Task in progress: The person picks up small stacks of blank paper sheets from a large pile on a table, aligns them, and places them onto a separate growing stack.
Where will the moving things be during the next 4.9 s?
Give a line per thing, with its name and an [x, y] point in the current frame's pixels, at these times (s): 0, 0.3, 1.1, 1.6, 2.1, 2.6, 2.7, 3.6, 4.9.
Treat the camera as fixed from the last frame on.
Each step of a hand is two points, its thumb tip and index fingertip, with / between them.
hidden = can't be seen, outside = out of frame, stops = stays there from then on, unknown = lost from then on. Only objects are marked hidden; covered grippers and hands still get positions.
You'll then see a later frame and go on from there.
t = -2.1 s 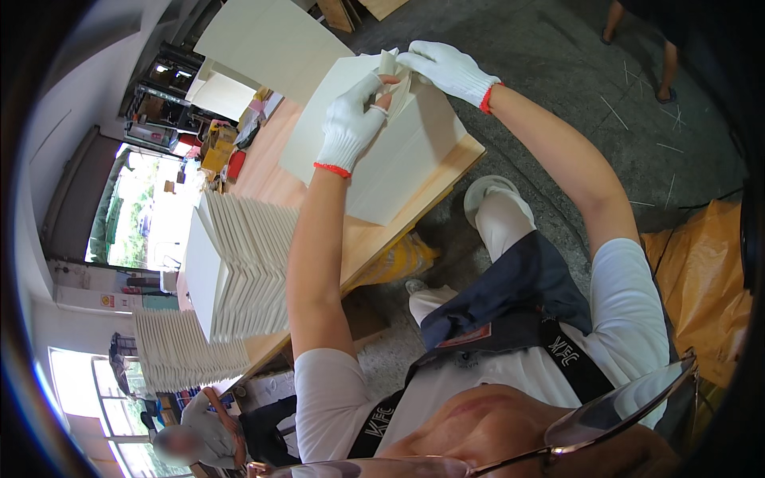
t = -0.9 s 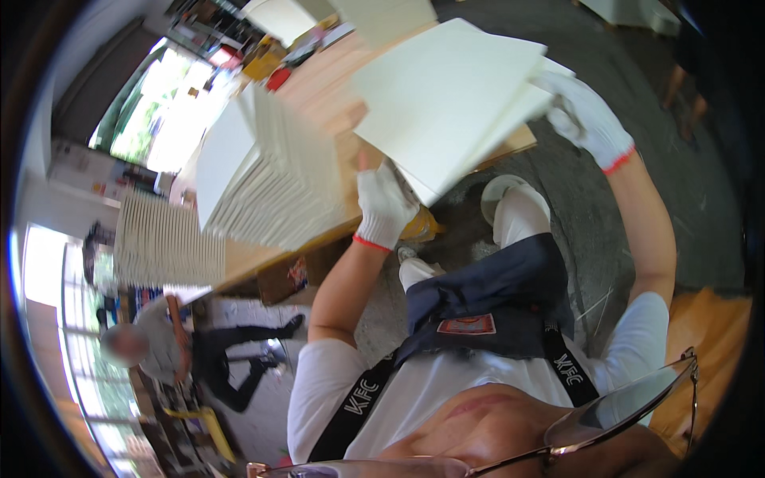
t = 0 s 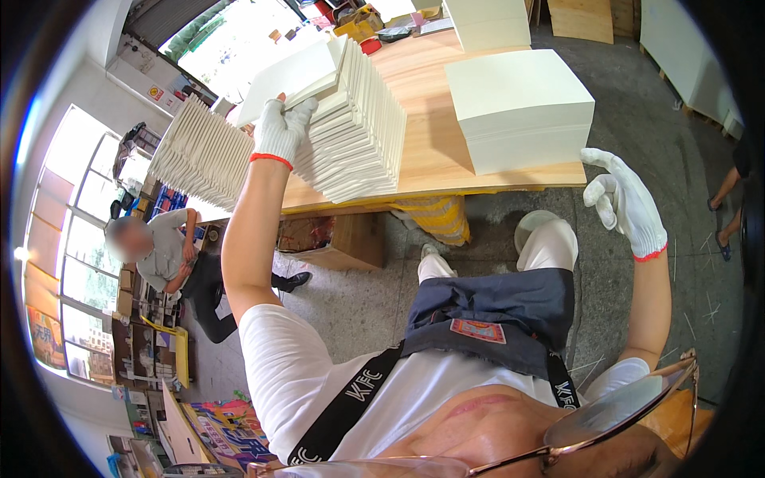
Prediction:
small stack of white paper sheets: [290, 79] [289, 75] [317, 79] stops
left hand: [282, 100]/[283, 94] [268, 102]/[282, 99] [535, 85]/[539, 81] [545, 93]/[552, 74] [550, 91]/[555, 74] [545, 80]/[553, 71] [546, 83]/[555, 76] [550, 89]/[557, 84] [551, 94]/[558, 79]
right hand: [611, 157]/[584, 156] [607, 157]/[581, 158] [569, 88]/[590, 91] [580, 62]/[576, 76] [579, 66]/[575, 72] [576, 65]/[576, 77] [576, 65]/[576, 76] [573, 80]/[584, 85] [571, 89]/[586, 92]

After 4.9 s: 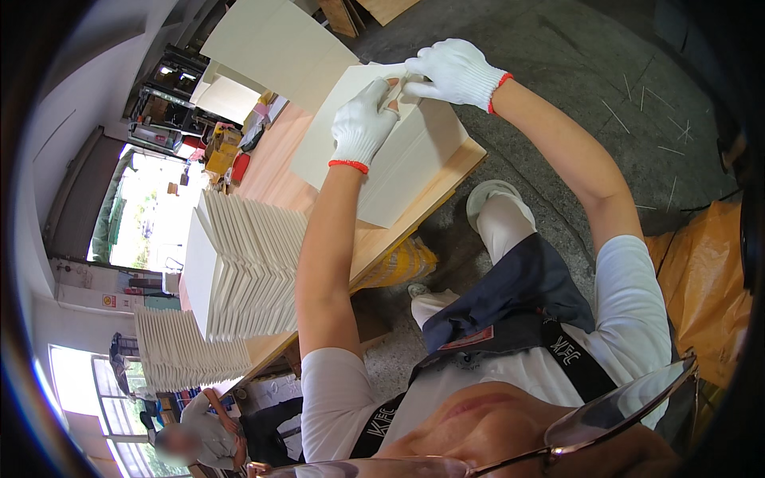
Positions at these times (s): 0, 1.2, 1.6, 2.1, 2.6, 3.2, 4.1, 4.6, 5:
small stack of white paper sheets: [343, 122] [344, 120] [346, 120] [345, 121] [347, 119] [346, 118] [403, 187] [177, 259] [184, 265]
left hand: [395, 104]/[392, 83] [406, 112]/[395, 93] [389, 99]/[395, 81] [402, 108]/[398, 92] [403, 111]/[397, 90] [393, 99]/[386, 68] [359, 241]/[365, 222] [185, 282]/[188, 271] [193, 283]/[194, 276]
right hand: [408, 84]/[425, 72] [407, 66]/[415, 71] [415, 76]/[434, 77] [408, 68]/[415, 75] [409, 66]/[420, 75] [410, 64]/[424, 77] [489, 102]/[470, 112] [489, 131]/[465, 150] [494, 130]/[471, 151]

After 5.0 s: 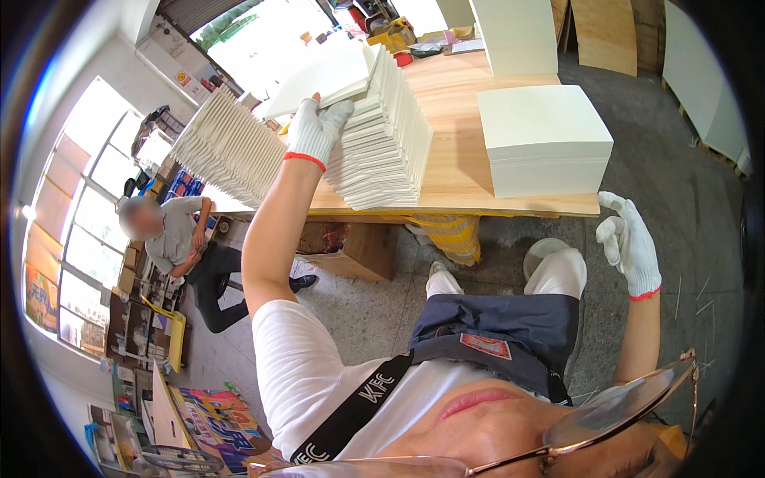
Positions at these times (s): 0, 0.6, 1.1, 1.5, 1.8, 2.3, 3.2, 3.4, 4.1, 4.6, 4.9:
left hand: [315, 98]/[317, 95] [288, 137]/[316, 117] [563, 119]/[569, 113] [568, 124]/[578, 114] [575, 129]/[581, 112] [573, 130]/[581, 115] [575, 133]/[584, 114] [575, 122]/[589, 110] [577, 138]/[580, 122] [575, 131]/[590, 115] [579, 126]/[584, 112]
right hand: [627, 198]/[600, 199] [629, 199]/[607, 202] [592, 132]/[607, 148] [590, 97]/[596, 121] [602, 102]/[599, 114] [602, 106]/[598, 114] [599, 110]/[600, 119] [604, 131]/[616, 142] [604, 112]/[602, 132] [597, 138]/[608, 148] [593, 119]/[602, 125]

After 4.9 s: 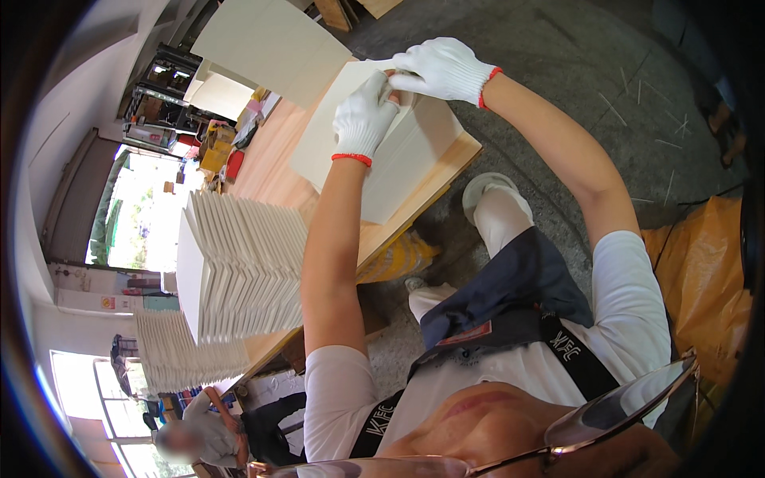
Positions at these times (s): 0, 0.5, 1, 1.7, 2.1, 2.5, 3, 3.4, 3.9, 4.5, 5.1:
small stack of white paper sheets: [341, 121] [340, 122] [341, 120] [340, 119] [341, 119] [340, 118] [341, 118] [343, 118] [343, 117] [365, 129] [255, 212]
left hand: [393, 95]/[388, 77] [403, 107]/[393, 85] [399, 101]/[395, 89] [391, 97]/[394, 80] [405, 107]/[396, 86] [393, 99]/[399, 77] [390, 98]/[399, 85] [407, 112]/[400, 90] [404, 110]/[403, 88] [415, 194]/[415, 171] [235, 281]/[231, 255]
right hand: [398, 78]/[412, 71] [403, 61]/[413, 71] [404, 64]/[413, 69] [404, 63]/[414, 71] [406, 63]/[416, 71] [421, 80]/[441, 79] [411, 70]/[423, 79] [412, 70]/[424, 85] [411, 69]/[427, 83] [421, 81]/[414, 84] [498, 115]/[472, 133]

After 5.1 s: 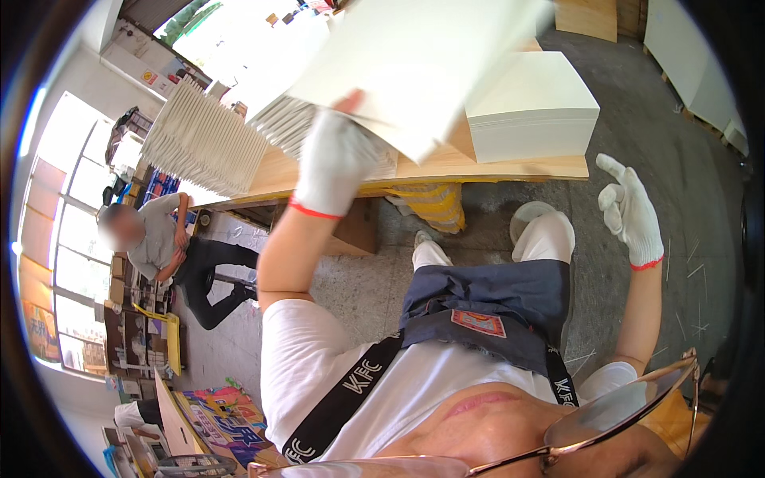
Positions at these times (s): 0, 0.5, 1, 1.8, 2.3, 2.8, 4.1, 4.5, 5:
small stack of white paper sheets: [418, 60] [273, 48] [279, 50] [279, 49] [290, 58] stops
small stack of white paper sheets: [535, 84] [535, 84] [535, 84] [535, 84] [535, 84] [535, 84] [521, 73] stops
left hand: [352, 92]/[359, 75] [264, 69]/[265, 63] [265, 71]/[268, 66] [266, 72]/[270, 67] [244, 112]/[271, 95] [539, 85]/[544, 79] [553, 94]/[560, 82] [555, 88]/[562, 77] [555, 106]/[555, 87]
right hand: [627, 164]/[597, 160] [615, 176]/[589, 175] [612, 178]/[587, 177] [613, 179]/[588, 178] [614, 183]/[592, 183] [589, 96]/[595, 115] [582, 75]/[579, 83] stops

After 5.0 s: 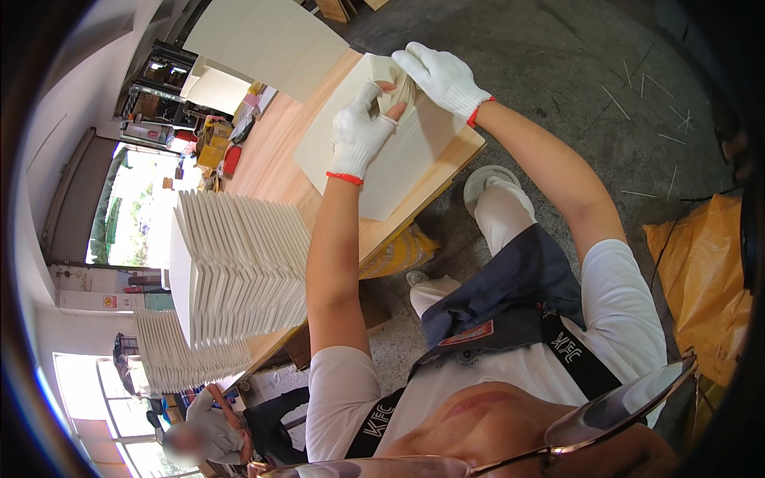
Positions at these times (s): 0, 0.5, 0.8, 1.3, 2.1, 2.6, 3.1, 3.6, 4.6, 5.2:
left hand: [402, 110]/[388, 92] [393, 103]/[390, 87] [403, 111]/[393, 91] [394, 105]/[395, 77] [397, 99]/[391, 76] [403, 106]/[395, 87] [400, 100]/[399, 87] [396, 98]/[399, 77] [406, 107]/[399, 88] [444, 202]/[426, 167]
right hand: [401, 60]/[407, 62] [401, 61]/[412, 65] [403, 60]/[412, 63] [416, 89]/[436, 80] [405, 63]/[415, 71] [408, 62]/[418, 69] [408, 63]/[416, 69] [408, 65]/[423, 72] [412, 66]/[423, 73] [411, 82]/[407, 86]

